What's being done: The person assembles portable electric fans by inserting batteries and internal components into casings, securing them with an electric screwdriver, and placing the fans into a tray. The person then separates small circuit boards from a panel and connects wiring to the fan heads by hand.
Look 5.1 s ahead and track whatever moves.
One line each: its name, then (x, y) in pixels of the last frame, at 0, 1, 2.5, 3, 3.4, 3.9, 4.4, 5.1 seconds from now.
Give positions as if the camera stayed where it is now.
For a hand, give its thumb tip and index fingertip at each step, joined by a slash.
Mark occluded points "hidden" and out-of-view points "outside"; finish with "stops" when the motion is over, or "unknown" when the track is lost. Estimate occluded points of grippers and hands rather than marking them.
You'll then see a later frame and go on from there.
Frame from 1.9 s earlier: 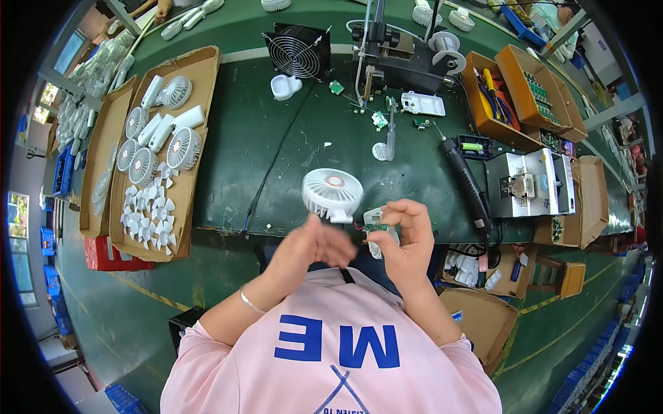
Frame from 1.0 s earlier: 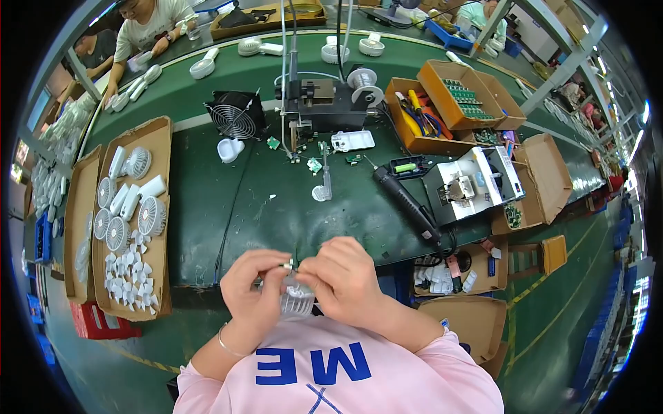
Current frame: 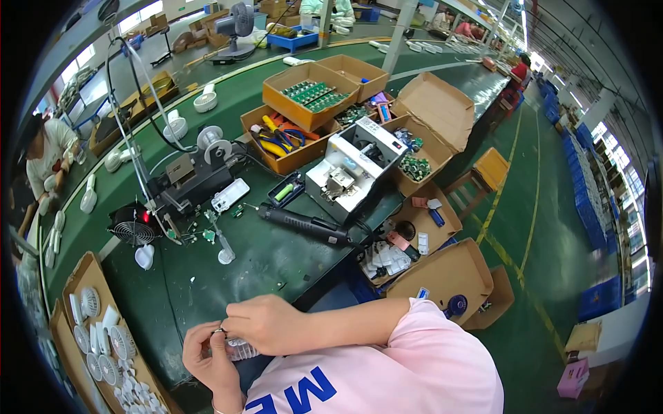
white round fan head: (241, 348) (228, 335) (205, 282) (206, 280) (207, 281) (210, 280) stops
small green circuit board: (221, 330) (220, 313) (218, 242) (218, 240) stops
left hand: (220, 330)/(219, 331) (221, 314)/(195, 290) (196, 252)/(199, 250) (194, 251)/(196, 249) (192, 252)/(195, 251) (193, 251)/(194, 252) (193, 251)/(195, 251) (198, 250)/(200, 251)
right hand: (239, 336)/(242, 333) (226, 318)/(214, 306) (213, 249)/(211, 240) (212, 246)/(212, 239) (219, 213)/(218, 199) (298, 118)/(305, 98) (289, 143)/(291, 131) (313, 90)/(316, 89)

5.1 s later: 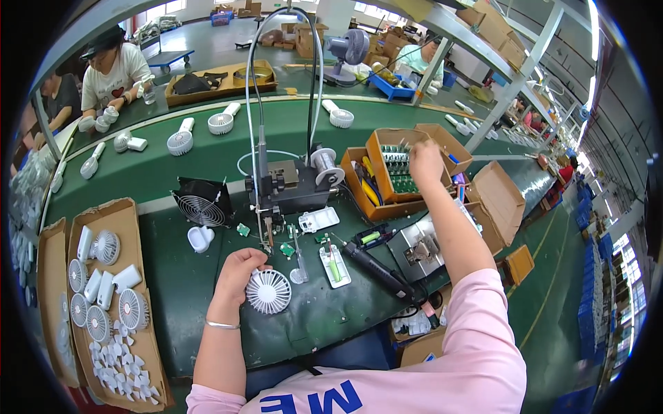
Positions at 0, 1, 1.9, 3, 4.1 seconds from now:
long green circuit board strip: hidden (364, 175) (310, 227) (305, 230) (306, 231)
right hand: (415, 152)/(418, 153) (378, 192)/(373, 184) (294, 244)/(295, 236) (290, 249)/(294, 241) (291, 250)/(295, 241)

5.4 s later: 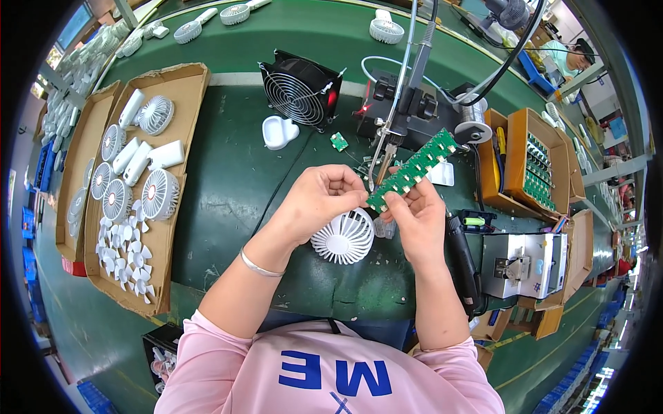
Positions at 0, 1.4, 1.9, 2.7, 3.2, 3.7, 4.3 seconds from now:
white round fan head: (343, 235) (348, 267) (355, 290) (355, 304) (331, 310) (336, 325) (344, 327)
white handle casing with green battery: hidden (424, 221) (424, 221) (424, 221) (419, 226) (359, 311) (361, 325)
long green circuit board strip: (411, 171) (433, 201) (438, 252) hidden hidden hidden hidden
small green circuit board: hidden hidden (400, 236) (366, 257) (318, 268) (340, 285) (359, 300)
left hand: (365, 198)/(362, 195) (383, 224)/(380, 231) (395, 243)/(391, 252) (363, 261)/(376, 261) (311, 260)/(327, 253) (333, 288)/(347, 275) (351, 300)/(363, 292)
right hand: (388, 195)/(390, 170) (404, 217)/(407, 196) (410, 249)/(417, 227) (510, 191)/(503, 184) (423, 213)/(429, 211) (363, 295)/(364, 291) (371, 310)/(371, 304)

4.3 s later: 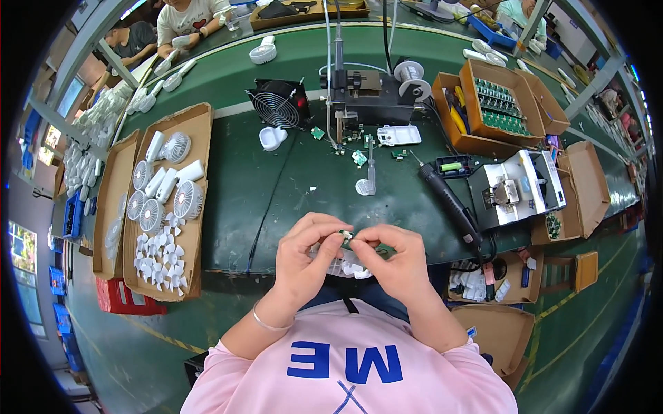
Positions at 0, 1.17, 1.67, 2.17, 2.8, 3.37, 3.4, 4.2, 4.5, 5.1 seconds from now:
white round fan head: (338, 264) (344, 272) (344, 256) (306, 231) (308, 259) (303, 262) (304, 262) (575, 243) (586, 195) hidden
white handle casing with green battery: (358, 268) (383, 254) (390, 237) (393, 239) (382, 237) (387, 245) (389, 245) (590, 252) hidden hidden
small green circuit board: (345, 236) (367, 246) (382, 242) (383, 241) (384, 251) (390, 261) (391, 262) (595, 233) hidden hidden
left hand: (338, 236)/(347, 229) (357, 251)/(336, 201) (355, 283)/(337, 222) (305, 250)/(302, 235) (315, 265)/(300, 275) (317, 266)/(294, 277) (316, 267)/(296, 278) (334, 261)/(338, 251) (294, 252)/(296, 242) (171, 188)/(164, 182)
right hand: (358, 244)/(358, 240) (363, 258)/(368, 238) (373, 253)/(384, 238) (376, 252)/(385, 234) (376, 263)/(387, 243) (377, 271)/(389, 252) (377, 272)/(390, 253) (597, 231)/(601, 232) (599, 176)/(599, 173) (495, 246)/(494, 238)

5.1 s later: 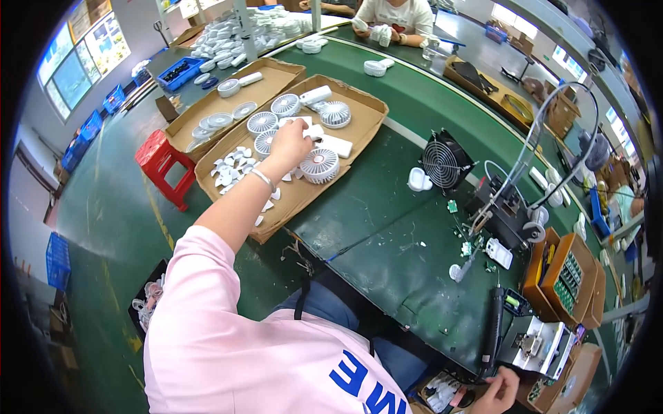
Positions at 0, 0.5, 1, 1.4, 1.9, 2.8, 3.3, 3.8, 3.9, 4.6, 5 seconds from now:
white round fan head: (320, 166) (323, 160) (358, 147) (429, 261) (420, 266) (409, 268) (404, 263) (423, 294) (415, 293) (394, 278) (397, 285)
white handle casing with green battery: (336, 146) (336, 146) (377, 171) (427, 304) (400, 312) (386, 335) (406, 329) (429, 312) (414, 321) (411, 346) (413, 349)
small green circuit board: hidden hidden hidden hidden (408, 299) (405, 313) (402, 308) (394, 321) (369, 330) (419, 331) (420, 334)
left hand: (307, 139)/(303, 128) (331, 176)/(317, 145) (324, 118)/(354, 136) (389, 217)/(427, 252) (402, 274)/(423, 292) (397, 310)/(411, 297) (403, 326)/(415, 281) (375, 269)/(393, 298) (376, 258)/(400, 296) (373, 243)/(414, 272) (362, 235)/(412, 268)
right hand: (498, 375)/(502, 369) (441, 367)/(443, 361) (424, 328)/(428, 320) (416, 308)/(447, 287) (397, 322)/(427, 299) (420, 315)/(420, 313) (401, 319)/(409, 313) (393, 328)/(398, 319) (370, 337)/(376, 325) (407, 336)/(426, 325) (411, 338)/(428, 330)

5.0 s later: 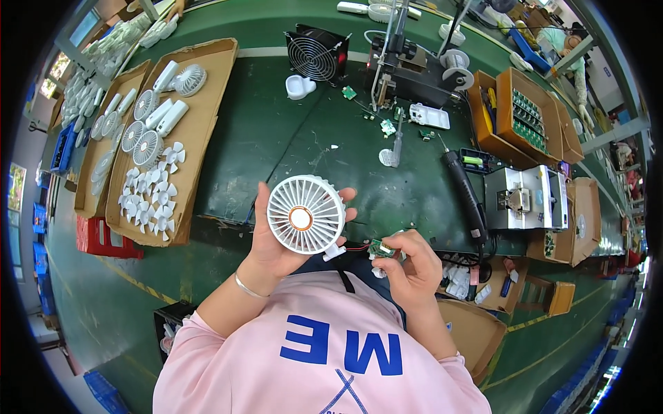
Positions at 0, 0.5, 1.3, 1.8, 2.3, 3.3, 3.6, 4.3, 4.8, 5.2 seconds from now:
white round fan head: (306, 214) (326, 215) (335, 277) (325, 246) (323, 225) (353, 169) (355, 164) (358, 161) (353, 165) (352, 165)
white handle casing with green battery: (385, 265) (387, 259) (380, 254) (426, 250) (409, 182) stops
small green circuit board: (380, 248) (393, 248) (359, 248) (303, 206) (339, 186) (383, 133) (385, 133) stops
left hand: (254, 179)/(328, 181) (299, 188)/(327, 190) (360, 229)/(360, 236) (303, 188)/(306, 198) (334, 195)/(342, 160) (370, 130)/(370, 133) (372, 127)/(371, 129) (370, 124)/(370, 126) (359, 127)/(359, 127) (363, 127)/(363, 128)
right hand: (373, 257)/(385, 240) (381, 259)/(394, 241) (376, 240)/(380, 236) (430, 229)/(431, 232) (424, 187)/(431, 169) (391, 135)/(393, 129) (392, 136)/(396, 128) (394, 134)/(398, 126) (416, 125)/(419, 117) (496, 112)/(498, 109)

